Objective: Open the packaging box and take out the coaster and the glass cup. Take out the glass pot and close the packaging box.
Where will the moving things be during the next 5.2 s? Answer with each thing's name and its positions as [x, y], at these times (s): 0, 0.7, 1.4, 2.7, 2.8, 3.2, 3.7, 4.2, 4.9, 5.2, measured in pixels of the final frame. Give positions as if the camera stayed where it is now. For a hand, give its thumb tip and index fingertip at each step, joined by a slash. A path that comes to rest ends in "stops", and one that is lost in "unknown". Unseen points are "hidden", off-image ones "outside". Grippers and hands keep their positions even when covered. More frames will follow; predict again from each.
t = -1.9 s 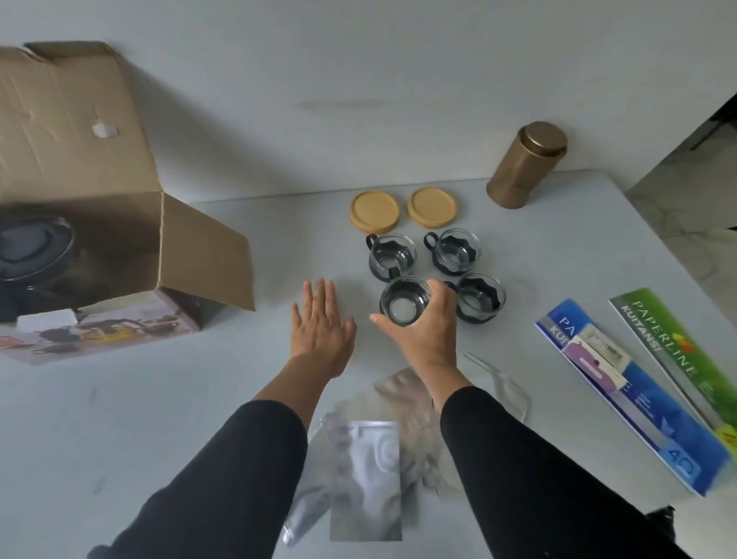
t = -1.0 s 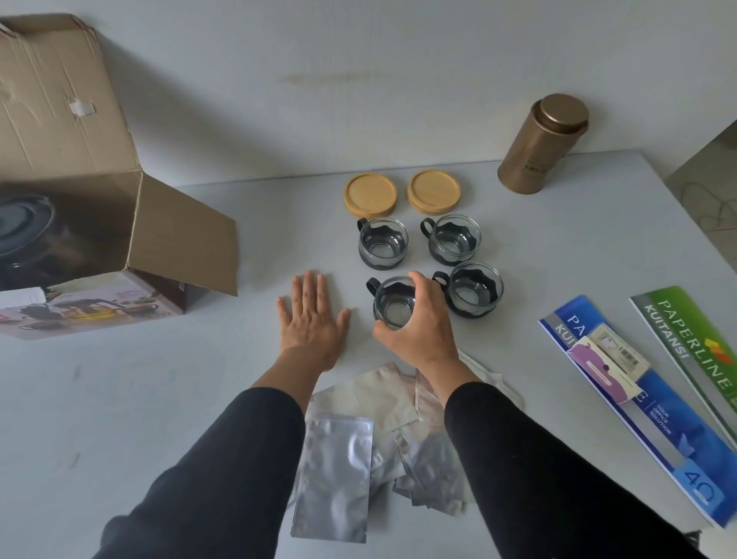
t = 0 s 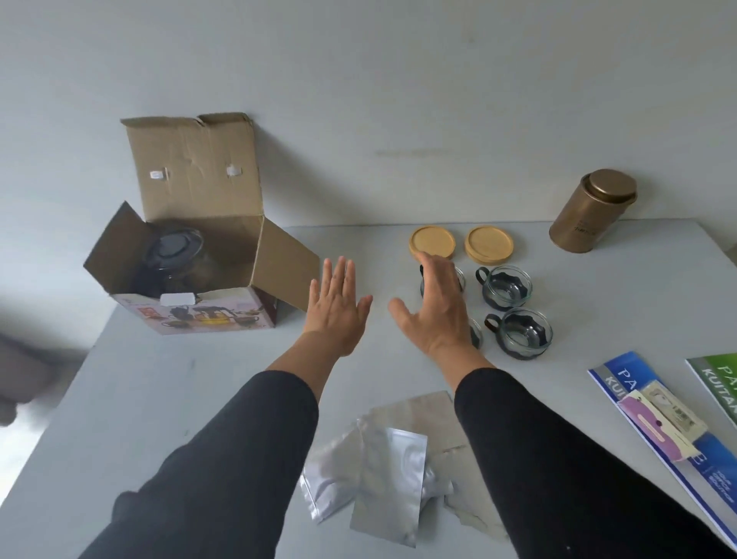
red cardboard packaging box: [198, 267] [198, 267] [201, 269] [199, 261] [202, 260] [179, 278] [191, 267] stops
glass teapot with black lid: [176, 262] [176, 262] [176, 262] [188, 244] [190, 242] [188, 226] [218, 176] [365, 249] [378, 262] [378, 262]
left hand: [366, 292]/[346, 259] [176, 259]/[155, 225] [170, 295]/[131, 239] [173, 298]/[125, 238] [174, 298]/[127, 239] [173, 300]/[127, 245] [154, 161]/[210, 179] [306, 227]/[333, 243] [329, 267]/[325, 281] [329, 269]/[323, 281]
right hand: [396, 296]/[416, 257] [218, 268]/[229, 249] [174, 264]/[188, 280] [147, 261]/[171, 269] [146, 259]/[167, 266] [161, 230]/[176, 236] [237, 166]/[231, 198] [403, 240]/[389, 266] [410, 254]/[396, 273] [407, 255]/[394, 269]

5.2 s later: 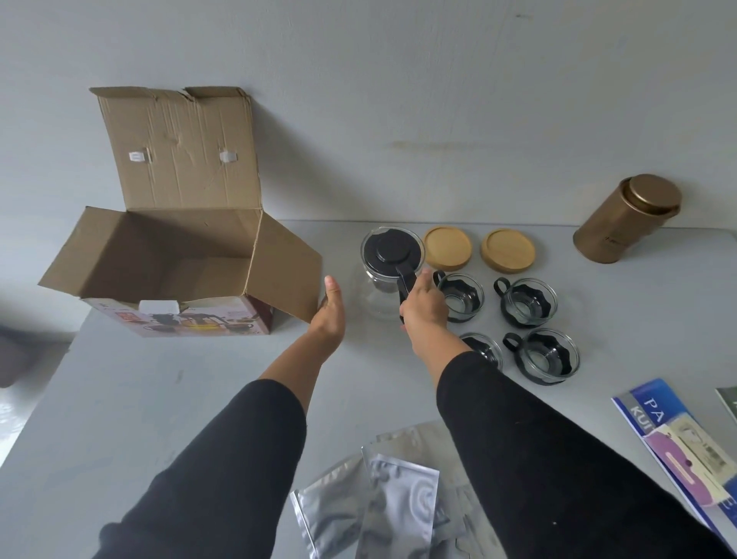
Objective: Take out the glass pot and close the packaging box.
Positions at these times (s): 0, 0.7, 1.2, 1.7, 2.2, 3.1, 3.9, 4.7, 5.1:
red cardboard packaging box: [179, 271] [179, 271] [173, 274] [160, 267] [184, 262] [155, 268] [164, 272] stops
left hand: [334, 276]/[326, 286] [222, 237]/[238, 236] [90, 276]/[64, 280] [69, 227]/[113, 249] [109, 170]/[117, 183] [36, 184]/[99, 203] [106, 286]/[107, 258] [86, 271]/[104, 256] [93, 279]/[104, 266]
right hand: [423, 265]/[406, 276] [347, 262]/[333, 292] [251, 297]/[242, 306] [257, 259]/[233, 264] [246, 174]/[238, 192] [225, 175]/[232, 206] [214, 282]/[222, 263] [214, 292]/[227, 284] [185, 320]/[173, 299]

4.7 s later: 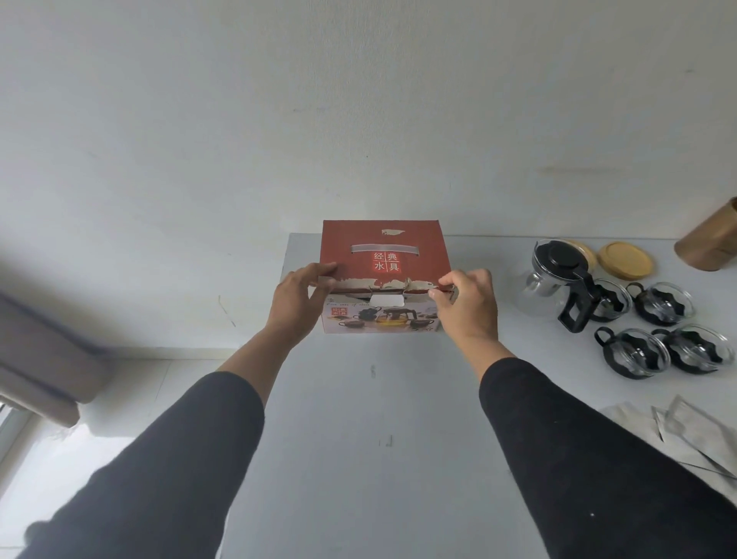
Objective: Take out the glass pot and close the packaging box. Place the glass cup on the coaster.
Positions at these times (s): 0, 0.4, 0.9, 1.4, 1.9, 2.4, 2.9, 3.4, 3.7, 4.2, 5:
red cardboard packaging box: [382, 277] [381, 277] [381, 274] [380, 271] [355, 239] stops
left hand: [329, 275]/[334, 262] [332, 282]/[333, 271] [331, 281]/[330, 268] [338, 291]/[331, 268] [316, 247]/[307, 234] [323, 251]/[307, 229] [380, 222]/[372, 207] [612, 236]/[586, 219] outside/[731, 280] outside/[718, 272] [720, 377]/[661, 303]
right hand: [433, 292]/[441, 286] [403, 317]/[400, 299] [400, 306]/[399, 301] [396, 297]/[415, 257] [386, 250]/[389, 225] [390, 255]/[389, 220] [436, 255]/[451, 211] [678, 276]/[691, 225] outside outside [675, 310]/[669, 274]

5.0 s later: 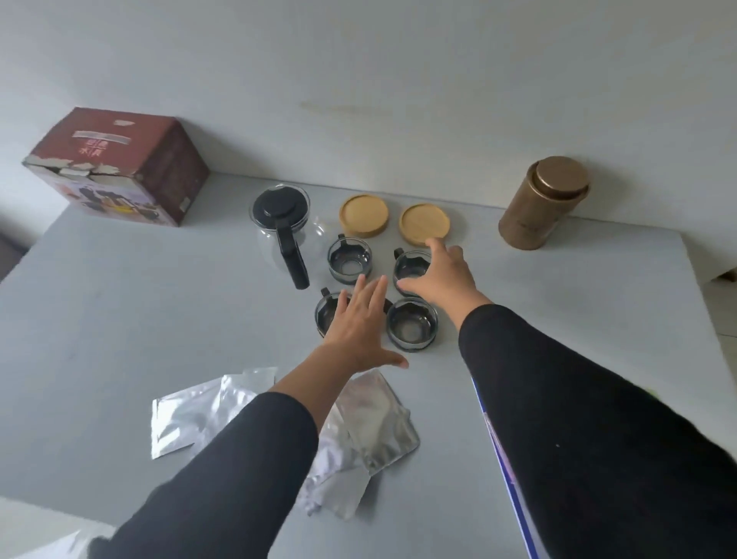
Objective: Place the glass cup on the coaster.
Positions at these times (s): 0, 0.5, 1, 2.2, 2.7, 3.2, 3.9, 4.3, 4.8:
glass cup with black handle: [413, 271] [424, 266] [478, 297] hidden hidden [507, 310] [492, 315] stops
round wooden coaster: [425, 222] [425, 222] [425, 222] [425, 223] [422, 231] [420, 272] [426, 280] stops
left hand: [409, 359]/[382, 272] [385, 366]/[373, 283] [395, 375]/[387, 295] [389, 372]/[396, 289] [389, 371]/[398, 289] [390, 374]/[398, 288] [411, 379]/[383, 311] [425, 400]/[387, 365] [431, 388]/[382, 347]
right hand: [397, 282]/[425, 243] [409, 281]/[438, 245] [459, 311]/[496, 277] [439, 247]/[429, 238] [443, 244]/[430, 240] [441, 283]/[432, 285] [485, 317]/[515, 295] [474, 341]/[527, 320] [467, 326]/[512, 308]

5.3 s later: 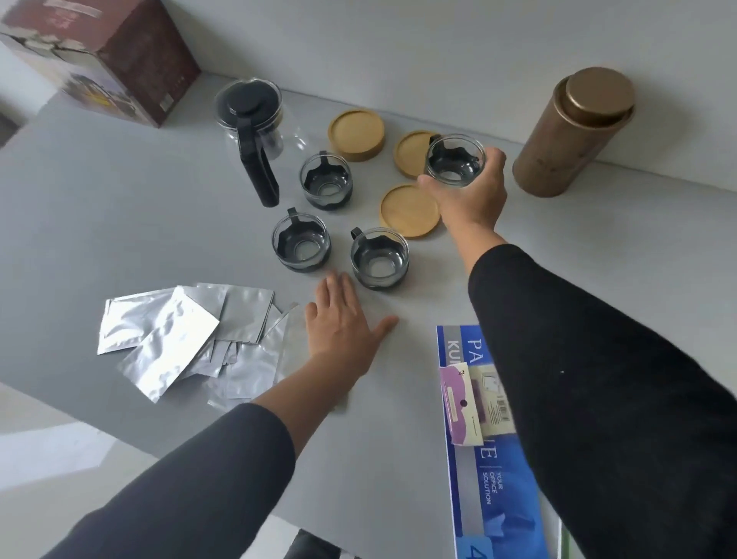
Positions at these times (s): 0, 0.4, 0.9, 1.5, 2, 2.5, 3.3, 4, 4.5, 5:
glass cup with black handle: [455, 161] [434, 134] [430, 139] stops
glass cup with black handle: [380, 258] [380, 258] [380, 258] [380, 258] [389, 240] [412, 190] [416, 195] [427, 197] stops
left hand: [392, 309]/[340, 267] [395, 309]/[342, 264] [396, 308]/[340, 263] [389, 319]/[344, 264] [383, 324]/[342, 263] [383, 323]/[343, 260] [380, 321]/[345, 261] [261, 253]/[258, 244] [262, 240]/[243, 202] [263, 243]/[245, 201]
right hand: [418, 178]/[470, 156] [405, 150]/[450, 125] [401, 156]/[452, 123] [358, 273]/[414, 217] [356, 258]/[405, 220] [383, 212]/[429, 170] [385, 214]/[443, 161] [313, 177]/[357, 131] [289, 180]/[340, 132] [297, 184]/[343, 145]

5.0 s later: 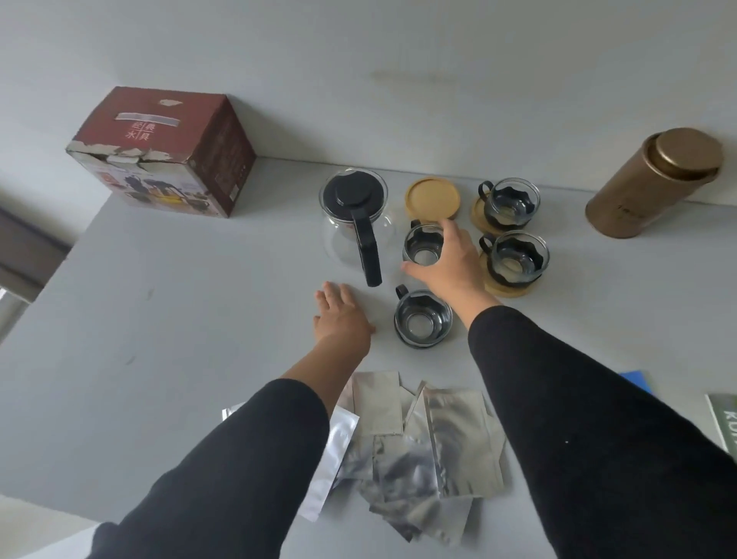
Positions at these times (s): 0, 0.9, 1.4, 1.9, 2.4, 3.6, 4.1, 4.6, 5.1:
glass cup with black handle: [426, 246] [517, 342] [500, 345] [500, 345] [500, 345] [500, 345] [500, 345] [518, 332] [458, 204]
round wooden coaster: [433, 199] [433, 199] [433, 199] [427, 200] [428, 196] [427, 256] stops
right hand: [403, 261]/[439, 217] [481, 345]/[541, 321] [483, 289]/[529, 260] [411, 223]/[440, 187] [412, 212]/[445, 180] [423, 244]/[456, 215] [481, 327]/[559, 303] [476, 326]/[538, 315] [422, 215]/[475, 191]

